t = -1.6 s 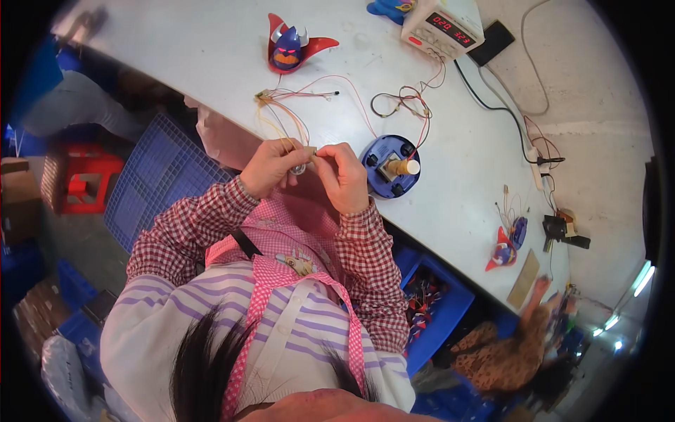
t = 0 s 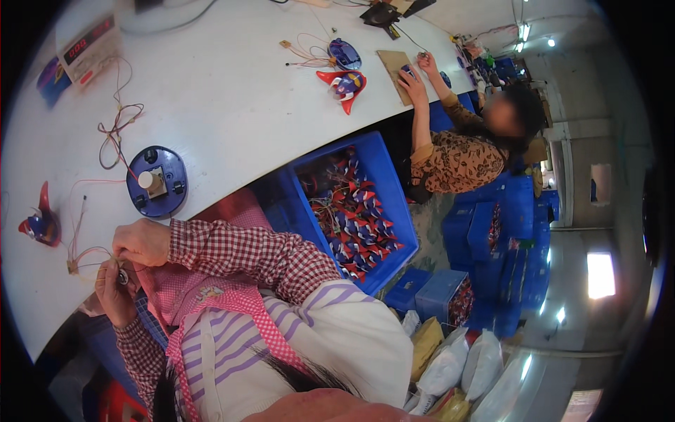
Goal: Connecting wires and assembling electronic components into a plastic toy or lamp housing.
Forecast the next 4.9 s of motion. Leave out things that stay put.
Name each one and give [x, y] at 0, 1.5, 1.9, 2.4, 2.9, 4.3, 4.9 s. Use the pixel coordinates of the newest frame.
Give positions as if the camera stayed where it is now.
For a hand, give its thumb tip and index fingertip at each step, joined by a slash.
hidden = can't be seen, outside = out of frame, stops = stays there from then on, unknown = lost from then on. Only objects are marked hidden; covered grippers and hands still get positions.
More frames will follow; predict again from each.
purple toy head with red collar: [40, 225] [40, 225] [40, 225] [43, 220] [68, 210] hidden hidden
round blue plastic base: [157, 183] [154, 169] [164, 173] [164, 173] [153, 181] hidden hidden
wire harness with small circuit boards: [91, 258] [81, 231] [81, 231] [82, 219] [140, 186] hidden hidden
wired test plug with yellow handle: [151, 181] [158, 183] [191, 122] stops
left hand: [109, 263]/[117, 261] [171, 196]/[125, 163] [63, 233]/[33, 239] [55, 217]/[44, 216] [81, 221]/[71, 186] unknown
right hand: [124, 257]/[122, 253] [150, 180]/[150, 171] [172, 113]/[186, 87] [73, 264]/[70, 257] [122, 148]/[118, 136] [121, 220]/[119, 204] [119, 221]/[116, 209]

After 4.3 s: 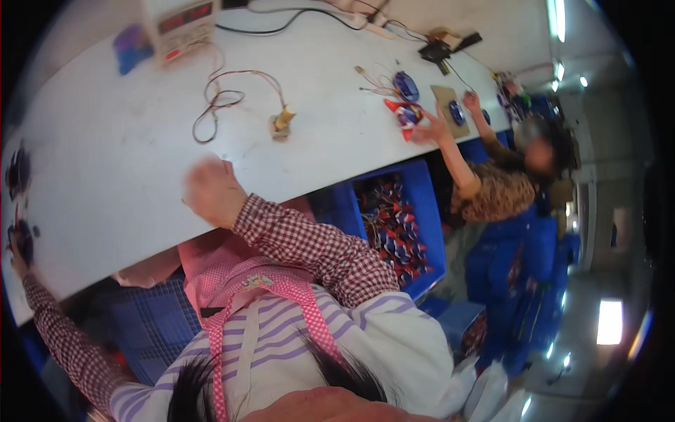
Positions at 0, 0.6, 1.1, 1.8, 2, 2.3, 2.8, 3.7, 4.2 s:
purple toy head with red collar: [407, 116] [407, 116] [407, 116] [362, 73] [353, 78] [357, 85] [359, 85] [380, 174] [307, 232]
round blue plastic base: [406, 87] [406, 87] [406, 87] [380, 71] [377, 75] [375, 72] [384, 67] [381, 114] [373, 111]
wire harness with small circuit boards: [377, 81] [377, 81] [377, 81] [377, 81] [377, 81] [360, 59] [360, 57] [386, 146] [343, 192]
left hand: [34, 240]/[24, 220] [46, 203]/[39, 190] [283, 187]/[287, 171] [359, 90]/[361, 58] [351, 87]/[351, 61] [353, 98]/[357, 74] [356, 98]/[362, 75] [379, 190]/[388, 159] [302, 252]/[316, 217]
right hand: [191, 198]/[192, 182] [189, 198]/[190, 186] [328, 169]/[333, 157] [392, 80]/[392, 88] [387, 77]/[383, 88] [377, 71]/[386, 82] [385, 67]/[396, 72] [392, 110]/[390, 108] [386, 108]/[385, 106]

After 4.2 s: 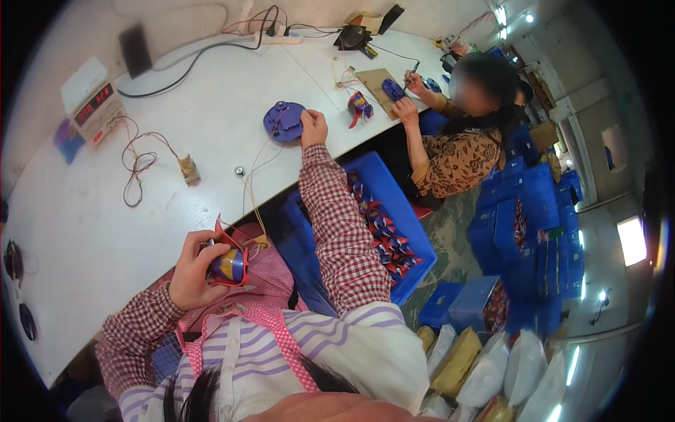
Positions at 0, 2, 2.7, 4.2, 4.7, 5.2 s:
purple toy head with red collar: [227, 265] [215, 256] [215, 254] [218, 261] [219, 261] [198, 282]
wire harness with small circuit boards: [253, 216] [243, 209] [249, 212] [251, 215] [249, 217] [242, 233]
left hand: [233, 284]/[228, 248] [222, 279]/[222, 241] [223, 278]/[220, 239] [225, 282]/[222, 244] [226, 284]/[221, 246] [211, 302]/[196, 265]

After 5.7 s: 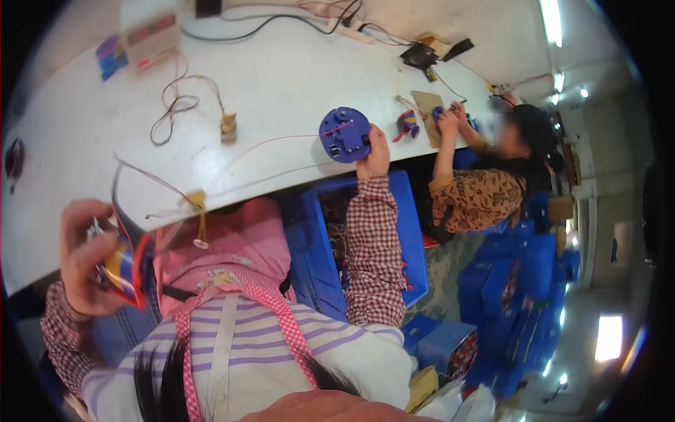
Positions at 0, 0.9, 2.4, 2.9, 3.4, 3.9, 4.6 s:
purple toy head with red collar: [123, 264] [76, 165] [83, 170] stops
round blue plastic base: [345, 135] [196, 184] [170, 203] [172, 204] [173, 204] [176, 210] [178, 208]
wire harness with small circuit boards: [194, 204] [97, 211] stops
left hand: [135, 276]/[115, 236] [71, 180]/[76, 153] [146, 213]/[155, 216] [147, 211]/[155, 214] [147, 212]/[155, 215] [147, 216]/[156, 213] [150, 209]/[160, 205]
right hand: [374, 132]/[367, 126] [192, 217]/[181, 209] [188, 230]/[187, 219] [186, 236]/[185, 220] [185, 240]/[183, 222] [185, 253]/[181, 229] [189, 245]/[181, 232]

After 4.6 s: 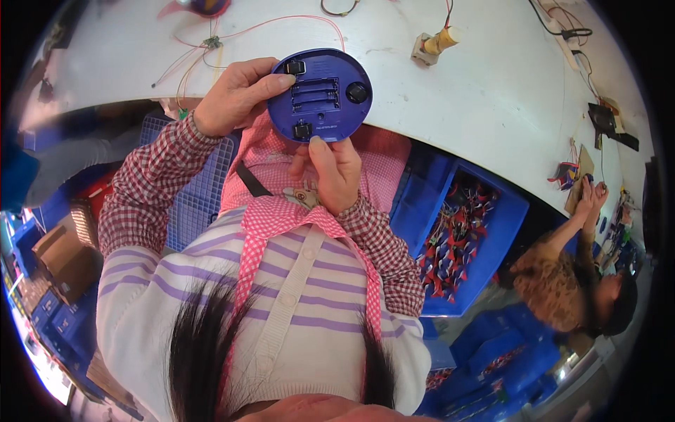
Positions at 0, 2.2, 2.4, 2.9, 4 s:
wired test plug with yellow handle: [436, 44] [436, 44] [440, 46] [364, 42] [349, 45]
round blue plastic base: [320, 96] [346, 62] [346, 62] [345, 62] [339, 58]
wire harness with small circuit boards: [206, 53] [227, 54] [223, 51] stops
left hand: [284, 81]/[300, 82] [228, 36]/[227, 31] [227, 33]/[223, 23] [321, 40]/[317, 26] [309, 41]/[310, 28]
right hand: [311, 147]/[309, 127] [407, 64]/[416, 61] [440, 44]/[455, 43] [360, 42]/[374, 32] [336, 50]/[344, 38]

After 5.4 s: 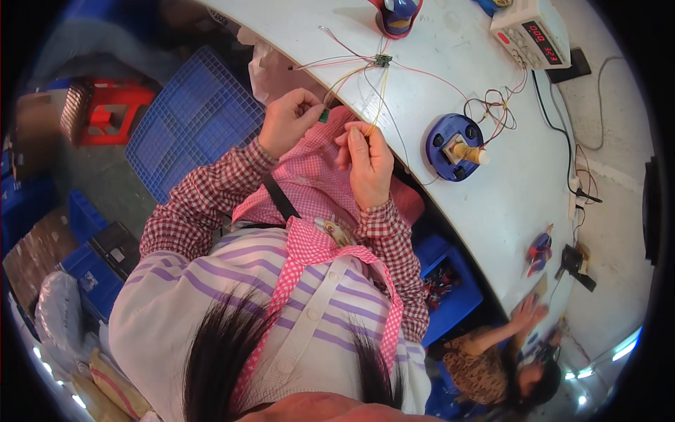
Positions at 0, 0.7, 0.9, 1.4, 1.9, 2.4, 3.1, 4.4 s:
left hand: [323, 110]/[314, 97] [330, 119]/[334, 121] [330, 121]/[334, 123] [362, 59]/[365, 50] [378, 57]/[375, 57] [380, 51]/[380, 46] [338, 128]/[335, 135] [339, 133]/[336, 141]
right hand: [353, 135]/[346, 130] [352, 138]/[349, 130] [346, 133]/[347, 123] [355, 138]/[357, 132] [352, 136]/[352, 129] [354, 135]/[354, 128] [372, 150]/[363, 133] [360, 145]/[362, 137]

